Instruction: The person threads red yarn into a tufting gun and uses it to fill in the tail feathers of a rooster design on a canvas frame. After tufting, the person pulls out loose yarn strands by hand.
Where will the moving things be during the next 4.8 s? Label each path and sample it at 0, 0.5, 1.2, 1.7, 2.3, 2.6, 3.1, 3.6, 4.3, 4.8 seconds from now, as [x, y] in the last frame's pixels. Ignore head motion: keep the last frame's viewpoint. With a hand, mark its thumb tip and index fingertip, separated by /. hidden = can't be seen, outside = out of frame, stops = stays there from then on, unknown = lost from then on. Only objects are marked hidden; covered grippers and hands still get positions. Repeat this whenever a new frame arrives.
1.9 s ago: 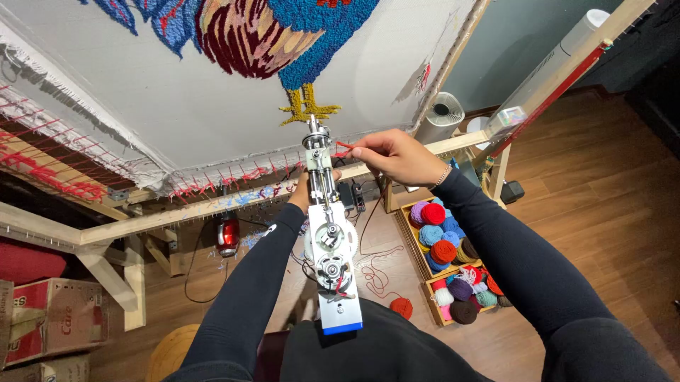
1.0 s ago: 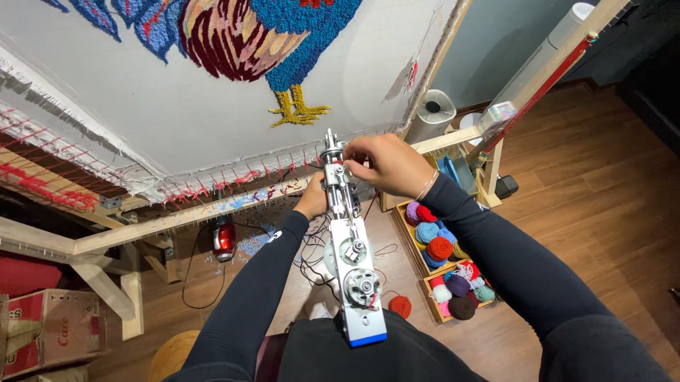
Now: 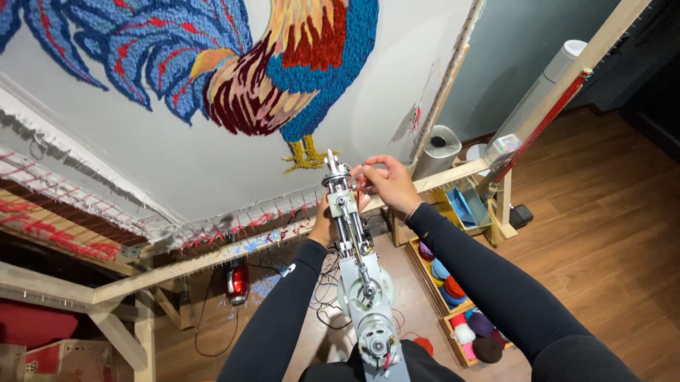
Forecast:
silver and blue tufting gun: [361, 274] [370, 260] [380, 247] [367, 248] [371, 259] [372, 262] [375, 267] stops
red yarn strand: [358, 186] [358, 181] [372, 163] [367, 175] [361, 188] [366, 196] [369, 194] [369, 201] [366, 197] [375, 189]
wire yarn threader with red tassel: [418, 110] [418, 110] [418, 110] [413, 123] hidden hidden hidden hidden hidden hidden
left hand: [362, 201]/[356, 173] [372, 189]/[370, 172] [378, 185]/[377, 167] [368, 196]/[367, 178] [368, 205]/[357, 192] [361, 206]/[363, 200] [368, 213]/[357, 204] [362, 218]/[350, 205] stops
right hand: [368, 168]/[367, 162] [373, 165]/[368, 159] [386, 145]/[382, 140] [420, 87]/[426, 84] [353, 160]/[351, 160] [356, 161]/[351, 160] [360, 162]/[352, 158] [365, 163]/[353, 161] [362, 152]/[354, 149] [356, 175]/[346, 177]

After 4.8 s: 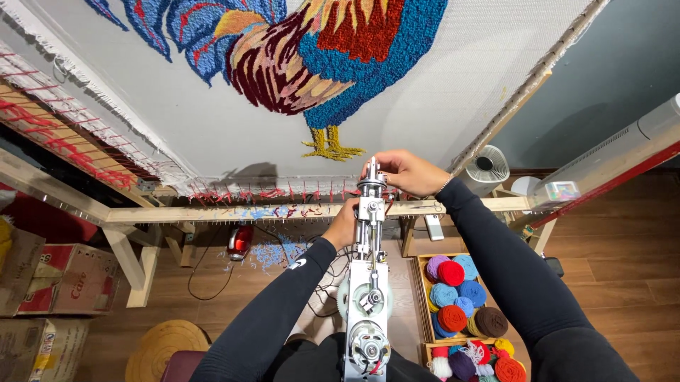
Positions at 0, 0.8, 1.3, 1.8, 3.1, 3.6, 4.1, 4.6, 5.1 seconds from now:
red yarn strand: [389, 199] [385, 203] [376, 197] [376, 196] [378, 192] [374, 191] [374, 187] [374, 180] [378, 184]
left hand: [371, 221]/[364, 201] [368, 220]/[362, 205] [361, 219]/[353, 197] [363, 217]/[358, 197] [367, 205]/[378, 194] [354, 192]/[374, 189] [368, 217]/[370, 208] [364, 218]/[360, 203] [364, 218]/[356, 199]
right hand: [374, 178]/[363, 177] [371, 175]/[366, 169] [386, 175]/[384, 161] [392, 193]/[382, 179] [394, 175]/[388, 162] [378, 181]/[373, 165] [372, 171]/[364, 155] [368, 165]/[364, 154] [362, 167]/[355, 158]

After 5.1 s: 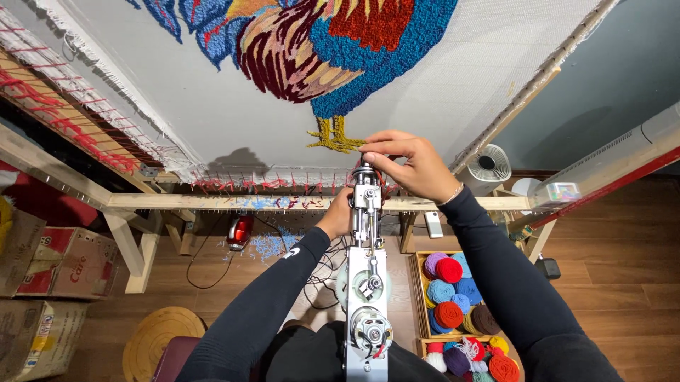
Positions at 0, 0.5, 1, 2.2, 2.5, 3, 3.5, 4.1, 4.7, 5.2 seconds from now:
silver and blue tufting gun: [368, 265] [367, 264] [366, 265] [369, 262] [361, 260] [341, 261] [333, 248] [345, 251] [359, 258] [362, 257]
red yarn strand: [382, 178] [379, 166] [378, 170] [392, 194] [414, 177] [353, 183] [338, 177] [354, 183] [384, 184] [418, 187]
wire yarn threader with red tassel: hidden hidden hidden [409, 253] [434, 214] [470, 160] [465, 137] [470, 133] stops
left hand: [368, 212]/[360, 193] [369, 210]/[364, 193] [365, 192]/[383, 192] [379, 206]/[385, 191] [370, 202]/[376, 190] [362, 200]/[359, 190] [351, 197]/[352, 193] [360, 199]/[356, 197] [366, 205]/[366, 197] [356, 212]/[349, 193]
right hand: [371, 158]/[363, 150] [375, 142]/[360, 146] [385, 169]/[381, 170] [401, 203]/[397, 207] [444, 169]/[436, 172] [513, 112]/[512, 112] [501, 91]/[509, 86] [491, 95]/[509, 89] [397, 194]/[396, 195] [468, 195]/[469, 201]

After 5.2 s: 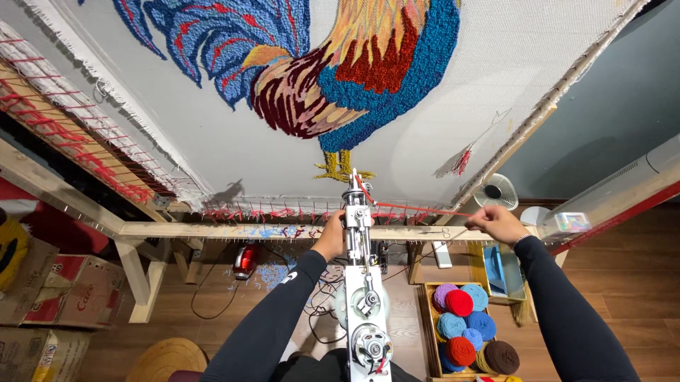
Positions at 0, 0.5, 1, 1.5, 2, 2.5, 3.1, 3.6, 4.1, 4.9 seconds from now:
silver and blue tufting gun: [363, 280] [361, 283] [360, 285] [361, 283] [354, 272] [355, 218] [358, 201] [390, 164] [425, 164] [455, 165]
red yarn strand: [420, 209] [434, 224] [448, 227] [456, 230] [423, 241] [398, 222] [317, 236] [332, 214] [352, 210] [360, 189]
left hand: [358, 234]/[351, 215] [353, 236]/[349, 217] [354, 238]/[349, 221] [357, 236]/[350, 219] [352, 232]/[345, 210] [324, 203]/[323, 194] [318, 190]/[318, 191] [326, 162]/[330, 168] [347, 158]/[352, 157] [389, 128]/[390, 137]
right hand: [471, 218]/[472, 224] [504, 243]/[510, 251] [538, 256]/[542, 264] [552, 259]/[556, 271] [467, 226]/[465, 230] [409, 222]/[407, 222] [425, 225]/[408, 224] [436, 222]/[434, 213] [477, 203]/[444, 214] [479, 227]/[463, 221]

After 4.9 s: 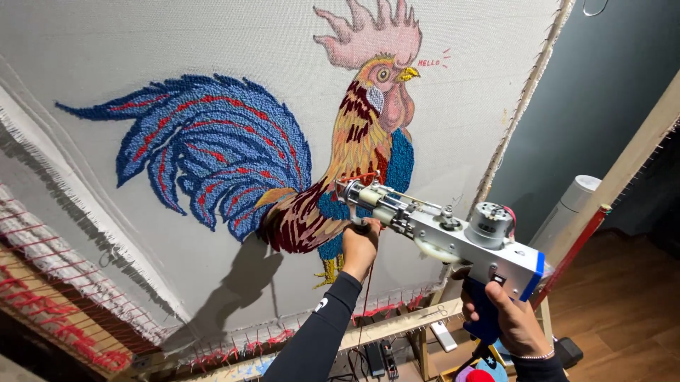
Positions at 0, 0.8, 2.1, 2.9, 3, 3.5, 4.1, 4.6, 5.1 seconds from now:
silver and blue tufting gun: [444, 236] [452, 221] [484, 239] [480, 241] [479, 241] [493, 238] [487, 239] [475, 240] [467, 245]
red yarn strand: [369, 281] [381, 238] [406, 256] [398, 258] [397, 257] [409, 257] [413, 270] [402, 269] [395, 271]
left hand: [375, 221]/[378, 227] [386, 202]/[388, 201] [424, 225]/[418, 224] [413, 224]/[415, 222] [413, 223]/[414, 224] [424, 224]/[427, 217] [420, 232]/[426, 234] [407, 231]/[414, 240] [402, 237]/[406, 242]
right hand: [491, 283]/[472, 281] [479, 278]/[460, 269] [526, 293]/[499, 293] [540, 303]/[485, 290] [538, 301]/[483, 288] [552, 291]/[507, 284] [547, 278]/[502, 285] [530, 279]/[491, 283] [516, 291]/[482, 292]

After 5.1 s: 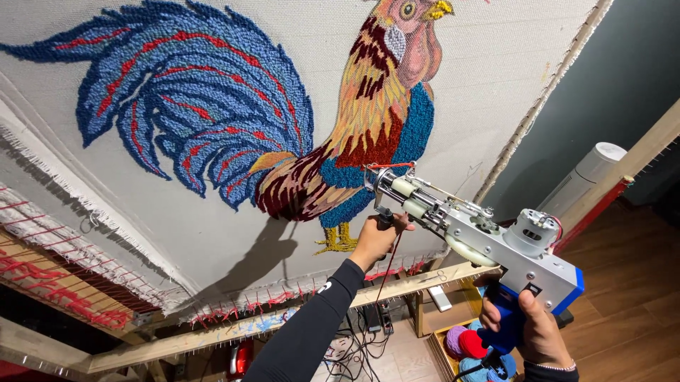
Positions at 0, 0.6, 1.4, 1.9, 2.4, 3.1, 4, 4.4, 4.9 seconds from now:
silver and blue tufting gun: [476, 233] [467, 239] [454, 245] [457, 241] [437, 243] [420, 241] [419, 229] [418, 229] [414, 233]
red yarn strand: [394, 253] [383, 253] [372, 269] [377, 262] [359, 269] [342, 271] [342, 261] stops
left hand: [406, 218]/[408, 223] [398, 212]/[399, 215] [390, 221]/[398, 230] [392, 217]/[397, 223] [371, 225]/[374, 226] [356, 225]/[359, 230] [353, 212]/[357, 219] [350, 211]/[357, 216] [349, 212]/[351, 217]
right hand: [527, 290]/[487, 283] [500, 301]/[473, 286] [496, 299]/[471, 283] [499, 300]/[474, 288] [477, 298]/[456, 292] [474, 287]/[430, 290] [472, 275]/[424, 281] [461, 276]/[427, 277] [442, 296]/[442, 285]

